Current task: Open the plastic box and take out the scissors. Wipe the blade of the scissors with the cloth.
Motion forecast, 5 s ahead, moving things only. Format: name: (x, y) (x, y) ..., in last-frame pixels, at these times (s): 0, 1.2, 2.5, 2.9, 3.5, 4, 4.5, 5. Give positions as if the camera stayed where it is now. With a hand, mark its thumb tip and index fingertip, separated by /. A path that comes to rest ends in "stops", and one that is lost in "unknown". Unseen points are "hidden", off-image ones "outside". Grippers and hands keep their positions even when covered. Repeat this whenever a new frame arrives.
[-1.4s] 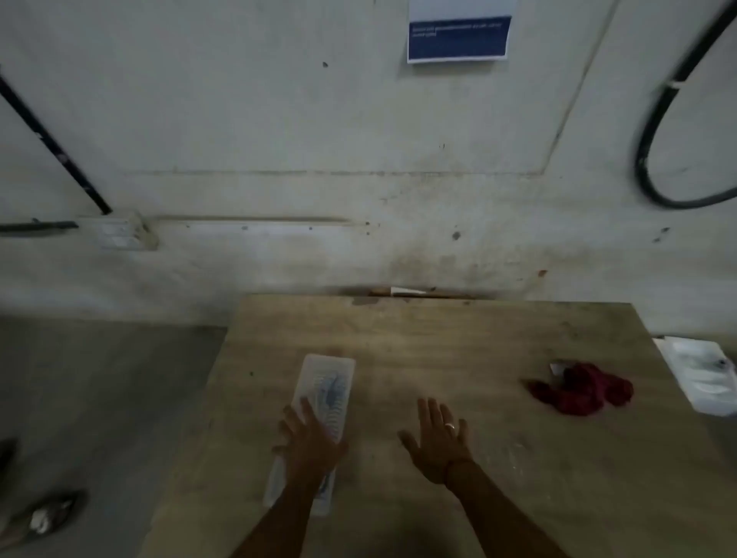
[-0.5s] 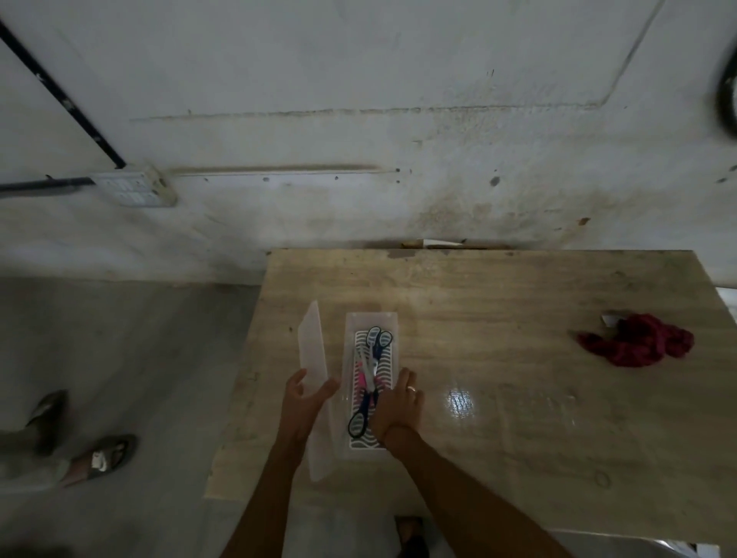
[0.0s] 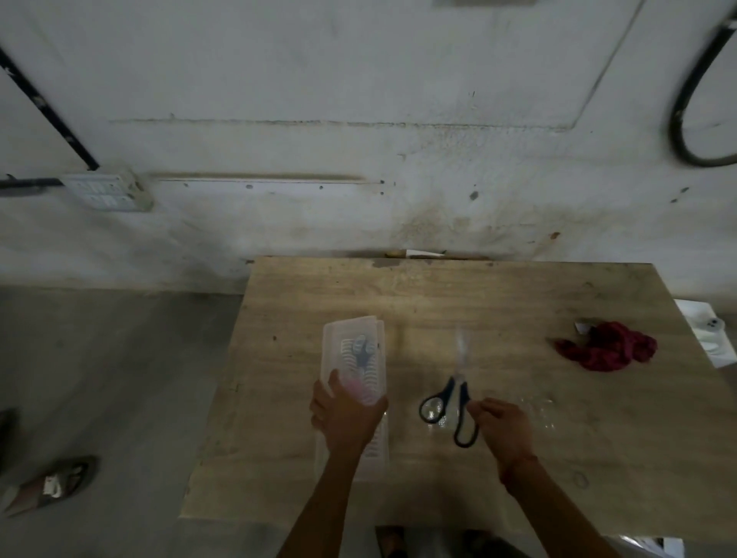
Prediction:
translucent plastic box lid: (351, 391) (346, 361) stops
blue-handled scissors: (458, 377) (516, 358) (498, 363) (494, 359) (492, 365) (492, 363) (494, 361) (495, 369)
dark red cloth: (608, 346) (608, 346) (573, 376) (564, 383) (565, 381) (571, 367) (565, 371) (563, 376)
left hand: (389, 395)/(334, 372) (512, 363)/(494, 356) (510, 366)/(502, 365) (497, 367)/(500, 365) (499, 369)/(495, 375) (500, 368)/(492, 373) (501, 367)/(492, 376) (504, 371)/(496, 383)
right hand: (465, 408)/(464, 420) (521, 391)/(517, 389) (526, 352)/(527, 345) (508, 371)/(504, 359) (511, 379)/(499, 355) (518, 361)/(511, 331) (518, 368)/(497, 342) (515, 371)/(491, 352)

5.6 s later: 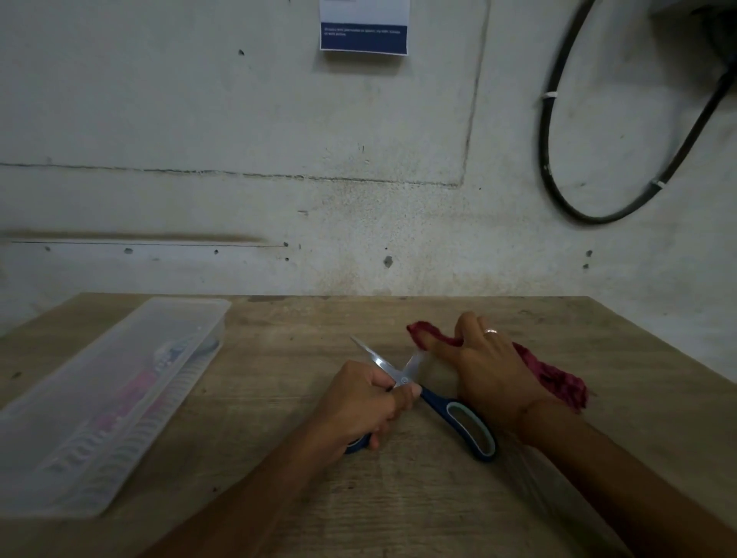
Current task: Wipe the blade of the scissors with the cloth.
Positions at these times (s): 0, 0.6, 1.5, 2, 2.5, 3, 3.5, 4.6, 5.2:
blue-handled scissors: (404, 382) (403, 379) (398, 376) (408, 361) (400, 354) (398, 365) (390, 376) (396, 358) (406, 359)
dark red cloth: (527, 364) (525, 364) (500, 347) (483, 365) (502, 362) (503, 372) (510, 375) (524, 382) (501, 385)
left hand: (419, 385)/(410, 409) (418, 382)/(408, 407) (415, 379)/(407, 403) (418, 364)/(422, 369) (394, 361)/(402, 335) (400, 371)/(415, 327) (398, 379)/(385, 335) (410, 354)/(405, 360) (420, 355)/(412, 360)
right hand: (449, 371)/(412, 317) (449, 377)/(404, 326) (515, 308)/(500, 303) (486, 326)/(475, 323) (520, 311)/(508, 307) (448, 351)/(442, 332) (417, 386)/(394, 368) (416, 370)/(409, 367) (438, 367)/(425, 361)

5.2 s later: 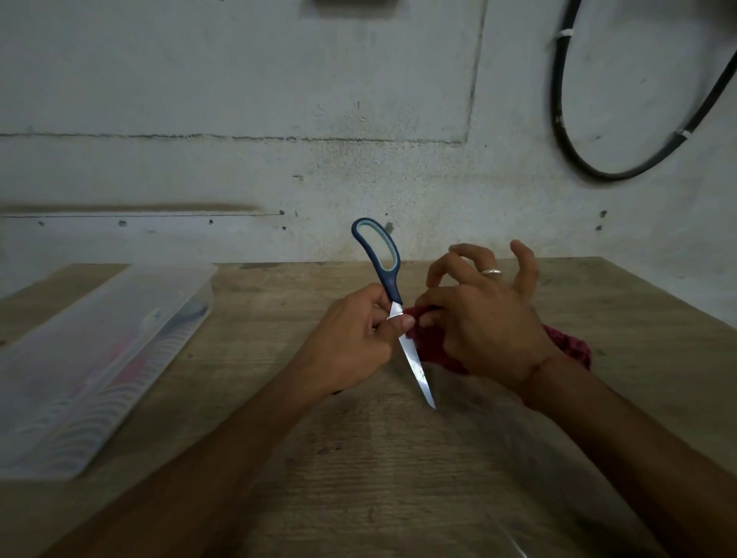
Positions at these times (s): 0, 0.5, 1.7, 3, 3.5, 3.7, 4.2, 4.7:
blue-handled scissors: (397, 318) (397, 318) (380, 334) (376, 328) (381, 332) stops
dark red cloth: (501, 343) (463, 341) (494, 339) (506, 336) (511, 341) (504, 336) (494, 351) (499, 344)
left hand: (413, 313)/(404, 318) (410, 314)/(398, 319) (391, 332)/(383, 342) (392, 332)/(387, 336) (390, 333)/(386, 339) (391, 331)/(387, 334) (387, 328)/(383, 334) (389, 321)/(385, 330)
right hand: (433, 326)/(419, 320) (457, 305)/(450, 302) (438, 322)/(429, 310) (400, 346)/(395, 346) (426, 325)/(422, 320) (412, 334)/(409, 329) (434, 326)/(422, 324) (400, 358)/(389, 354)

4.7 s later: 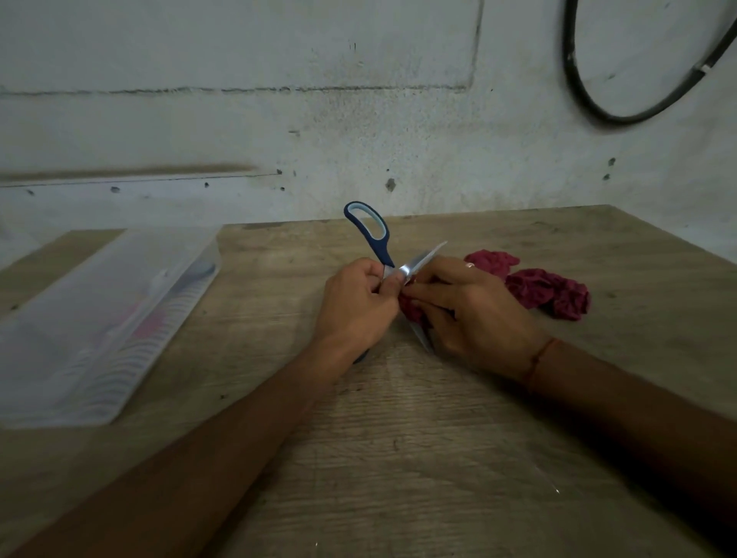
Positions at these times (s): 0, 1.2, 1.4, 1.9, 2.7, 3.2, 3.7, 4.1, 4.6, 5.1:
dark red cloth: (515, 284) (510, 282) (504, 284) (501, 284) (503, 285) (507, 284) (507, 286) (502, 286) stops
left hand: (401, 269)/(397, 279) (389, 277)/(395, 288) (394, 280)/(397, 290) (394, 282)/(399, 288) (394, 282)/(399, 286) (395, 278)/(399, 286) (396, 281)/(399, 289) (395, 283)/(401, 289) (397, 286)/(396, 292) (389, 278)/(395, 292)
right hand: (415, 302)/(403, 301) (412, 301)/(395, 309) (429, 326)/(409, 331) (428, 328)/(416, 331) (412, 307)/(399, 303) (425, 327)/(411, 321) (418, 314)/(404, 309) (428, 336)/(411, 336) (440, 355)/(425, 360) (422, 312)/(406, 311)

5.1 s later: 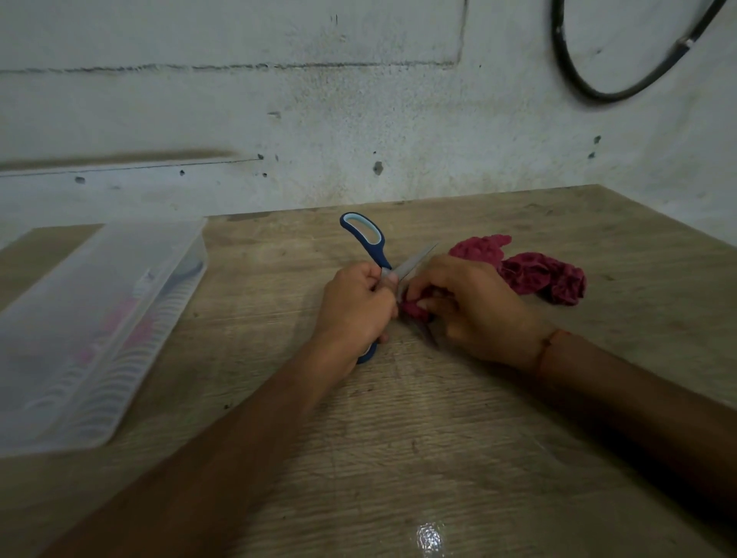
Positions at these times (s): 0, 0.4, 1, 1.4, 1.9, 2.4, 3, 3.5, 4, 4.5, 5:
blue-handled scissors: (390, 277) (388, 275) (395, 280) (394, 278) (396, 277) (395, 278) (396, 276) (394, 276) (395, 279) (392, 272) (354, 231)
dark red cloth: (507, 270) (505, 269) (505, 271) (503, 275) (502, 275) (501, 276) (505, 269) (503, 266) (498, 265) (505, 250) (525, 249)
left hand: (391, 270)/(398, 284) (392, 271)/(400, 282) (386, 270)/(401, 288) (389, 268)/(401, 287) (389, 266)/(399, 290) (389, 268)/(398, 290) (393, 272)/(405, 283) (392, 275)/(400, 285) (392, 274)/(399, 289) (401, 296)/(391, 254) (350, 247)/(355, 223)
right hand: (427, 305)/(412, 305) (417, 288)/(402, 285) (433, 311)/(419, 314) (435, 324)/(422, 327) (449, 347)/(433, 347) (450, 348)/(433, 352) (424, 307)/(411, 305) (418, 301)/(407, 299) (425, 320)/(411, 319) (545, 217)/(542, 205) (576, 200)/(579, 181)

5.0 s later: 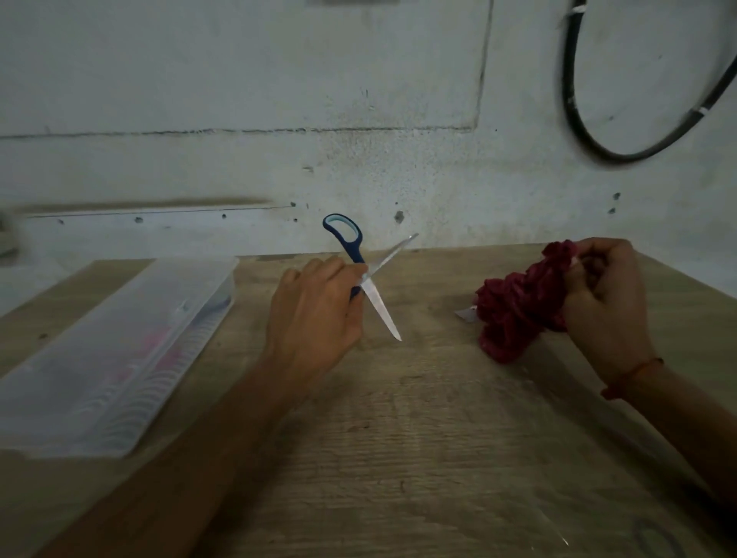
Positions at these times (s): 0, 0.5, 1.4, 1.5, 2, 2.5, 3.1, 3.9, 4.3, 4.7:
blue-handled scissors: (364, 277) (386, 280) (408, 288) (399, 296) (393, 324) (396, 331) (406, 326) (418, 332) stops
dark red cloth: (524, 301) (499, 316) (496, 337) (490, 340) (541, 335) (531, 342) (545, 343) (531, 333) (549, 350) (542, 336)
left hand: (359, 291)/(365, 270) (379, 285)/(390, 276) (397, 267)/(407, 289) (394, 274)/(399, 305) (402, 316)/(392, 333) (406, 327)/(402, 350) (426, 320)/(407, 317) (442, 337)/(414, 322) (434, 342)/(412, 328) (442, 336)/(415, 322)
right hand: (570, 259)/(572, 241) (513, 280)/(505, 262) (438, 309)/(431, 306) (455, 303)/(447, 295) (563, 255)/(564, 243) (426, 333)/(421, 322) (427, 320)/(429, 314) (522, 248)/(523, 249) (437, 328)/(436, 318) (465, 298)/(466, 292)

